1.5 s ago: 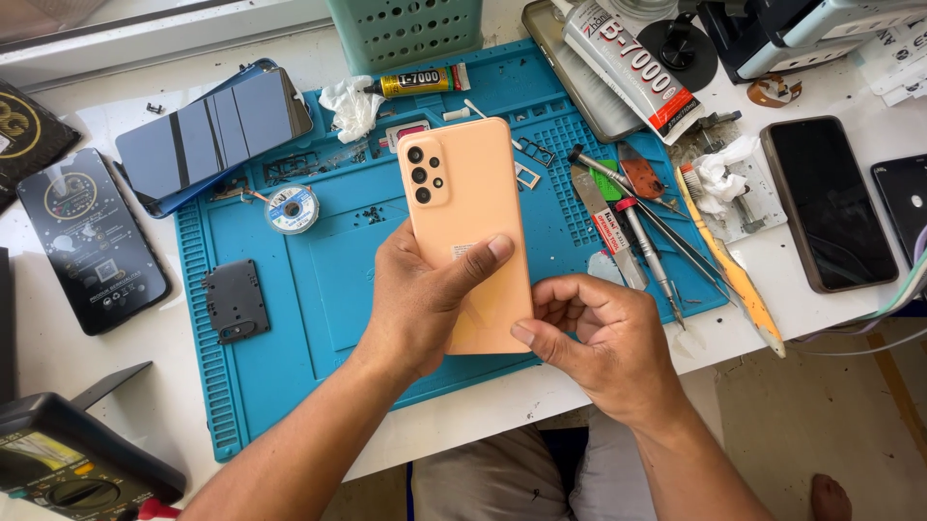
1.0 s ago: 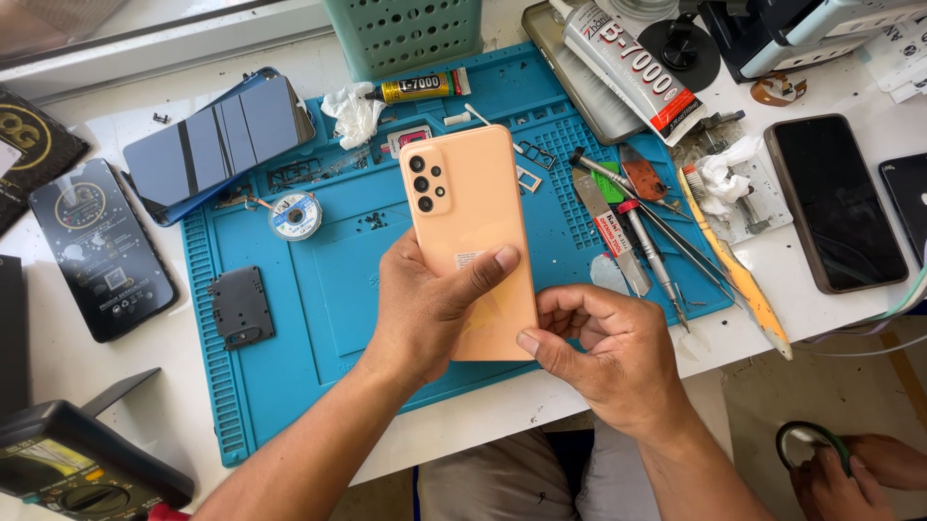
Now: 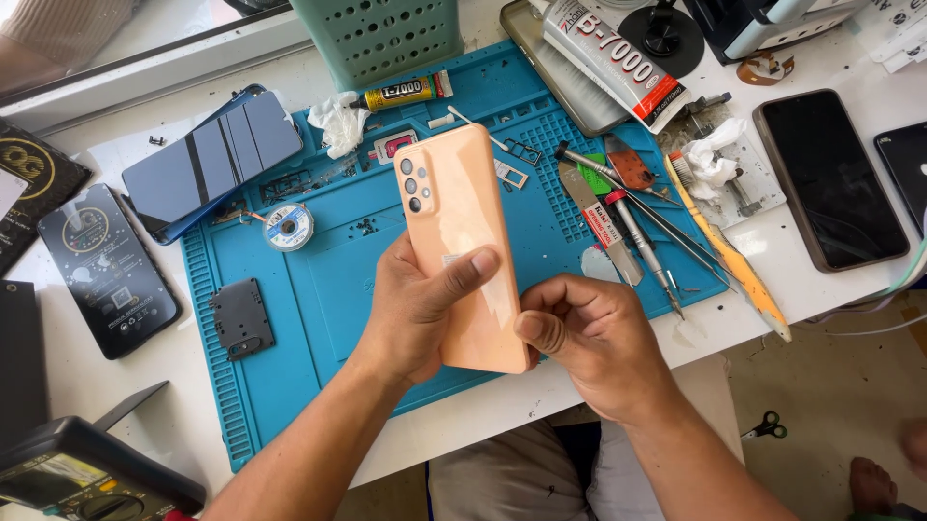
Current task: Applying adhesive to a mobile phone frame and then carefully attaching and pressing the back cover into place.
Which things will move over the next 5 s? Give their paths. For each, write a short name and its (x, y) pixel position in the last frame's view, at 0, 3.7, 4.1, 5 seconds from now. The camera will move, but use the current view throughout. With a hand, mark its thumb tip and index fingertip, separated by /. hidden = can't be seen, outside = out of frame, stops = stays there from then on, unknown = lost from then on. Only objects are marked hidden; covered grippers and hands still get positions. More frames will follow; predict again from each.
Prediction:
peach smartphone: (462, 249) (475, 233) (474, 231) (481, 233)
left hand: (498, 243)/(469, 240) (502, 235)/(484, 216) (503, 237)/(483, 213) (521, 241)/(498, 219)

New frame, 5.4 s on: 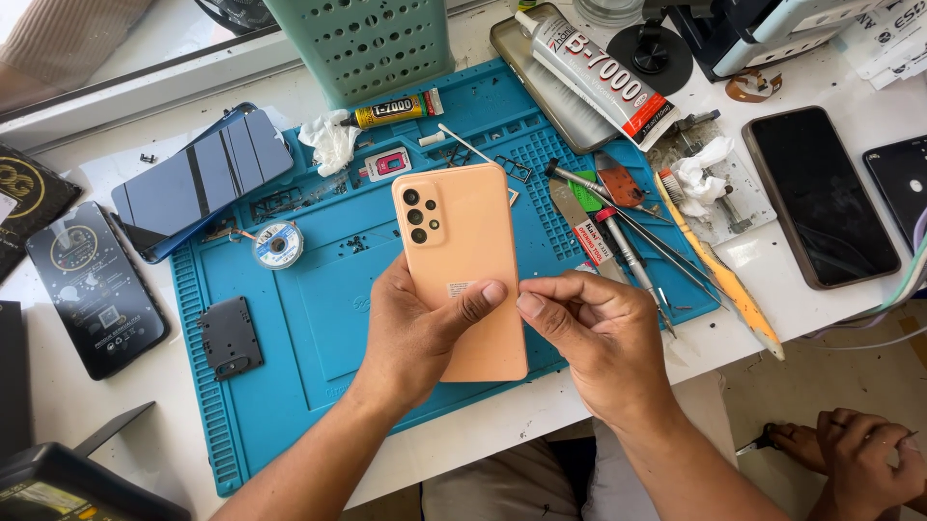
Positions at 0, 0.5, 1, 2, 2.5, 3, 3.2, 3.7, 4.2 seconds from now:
peach smartphone: (462, 274) (461, 274) (462, 275) (465, 280) (474, 296) (448, 278) (437, 303) (434, 311) (433, 320)
left hand: (514, 271)/(476, 262) (516, 269)/(477, 263) (506, 265)/(473, 261) (504, 266)/(484, 266) (518, 276)/(498, 280) (452, 262)/(456, 242) (440, 255)/(441, 239) (445, 267)/(437, 248) (439, 275)/(438, 260)
right hand: (524, 297)/(518, 286) (520, 296)/(518, 286) (517, 284)/(513, 272) (508, 308)/(506, 286) (516, 303)/(509, 300) (497, 355)/(503, 271) (489, 372)/(485, 293) (486, 385)/(482, 309) (482, 408)/(479, 323)

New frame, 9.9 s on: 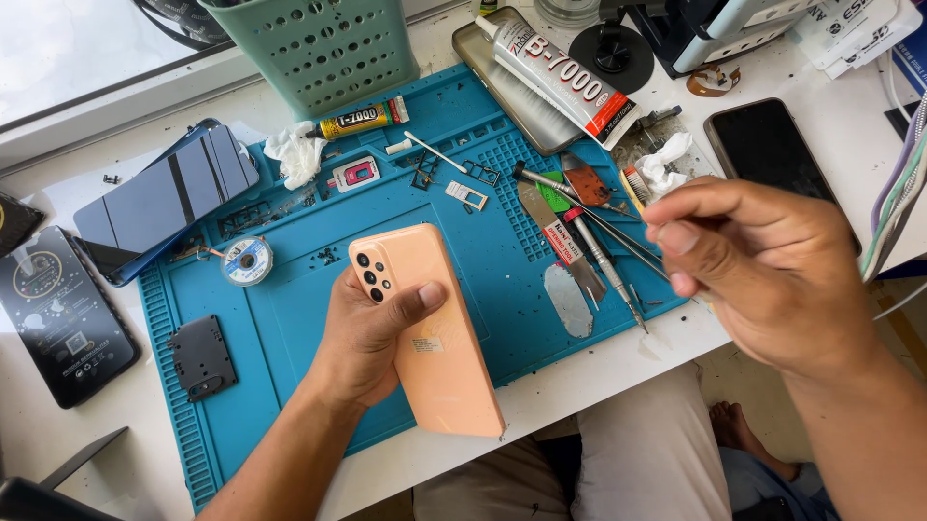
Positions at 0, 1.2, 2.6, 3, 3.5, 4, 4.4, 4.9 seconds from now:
peach smartphone: (426, 330) (426, 329) (428, 329) (428, 329) (428, 329) (428, 331) (432, 335) (439, 344)
left hand: (437, 290)/(429, 260) (437, 292)/(427, 263) (438, 293)/(429, 262) (438, 291)/(429, 263) (438, 292)/(429, 261) (440, 291)/(431, 261) (446, 297)/(438, 281) (463, 306)/(463, 284)
right hand: (668, 239)/(653, 214) (614, 249)/(597, 231) (622, 252)/(611, 233) (624, 252)/(613, 233) (620, 254)/(610, 234) (560, 284)/(547, 262) (496, 319)/(489, 306) (491, 320)/(496, 297)

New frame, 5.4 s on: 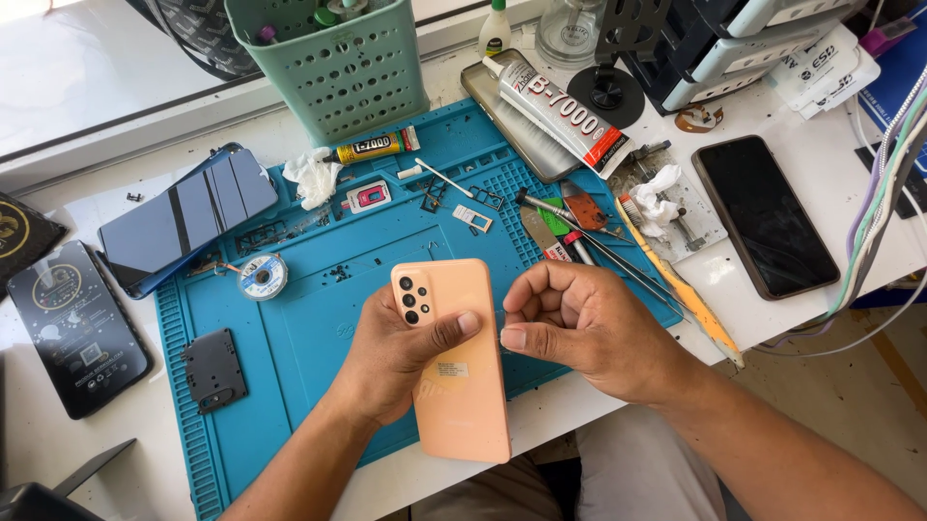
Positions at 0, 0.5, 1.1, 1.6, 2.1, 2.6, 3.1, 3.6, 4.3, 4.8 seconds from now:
peach smartphone: (452, 357) (455, 359) (457, 360) (456, 363) (456, 379) (447, 393) (452, 410) (464, 386) (464, 388) (475, 412)
left hand: (474, 318)/(471, 298) (477, 318)/(474, 301) (479, 320)/(474, 304) (491, 305)/(474, 310) (492, 319)/(479, 323) (475, 310)/(473, 320) (501, 351)/(493, 350) (462, 327)/(497, 313) (472, 335)/(500, 341) (496, 379)/(513, 378)
right hand: (504, 338)/(507, 313) (500, 334)/(506, 310) (499, 335)/(504, 314) (495, 320)/(485, 317) (488, 355)/(496, 340) (473, 350)/(476, 334) (512, 346)/(477, 323) (546, 315)/(507, 301) (520, 386)/(473, 320) (552, 317)/(493, 322)

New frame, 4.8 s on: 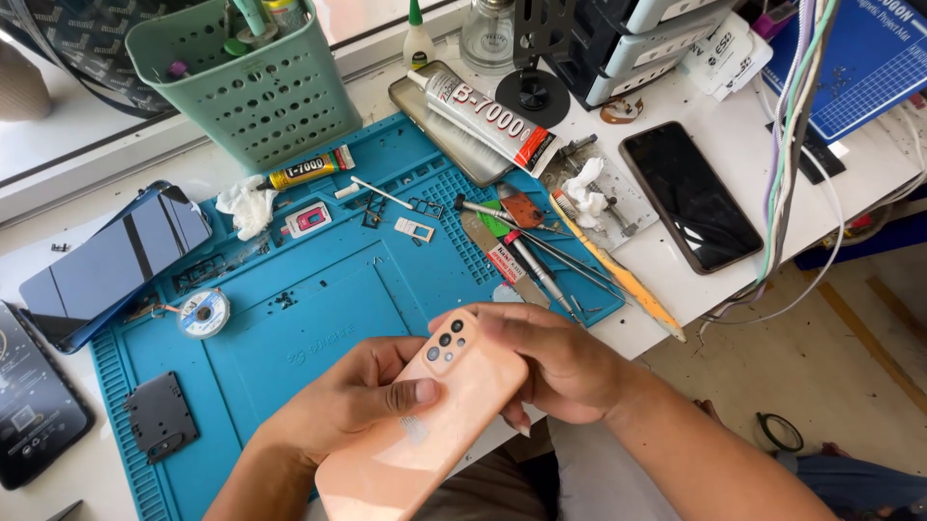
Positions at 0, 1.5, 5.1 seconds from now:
peach smartphone: (422, 424) (350, 306) (367, 341)
left hand: (436, 389)/(460, 385) (391, 340)/(396, 319) (380, 325)/(375, 304)
right hand: (484, 321)/(436, 332) (410, 405)/(388, 404) unknown

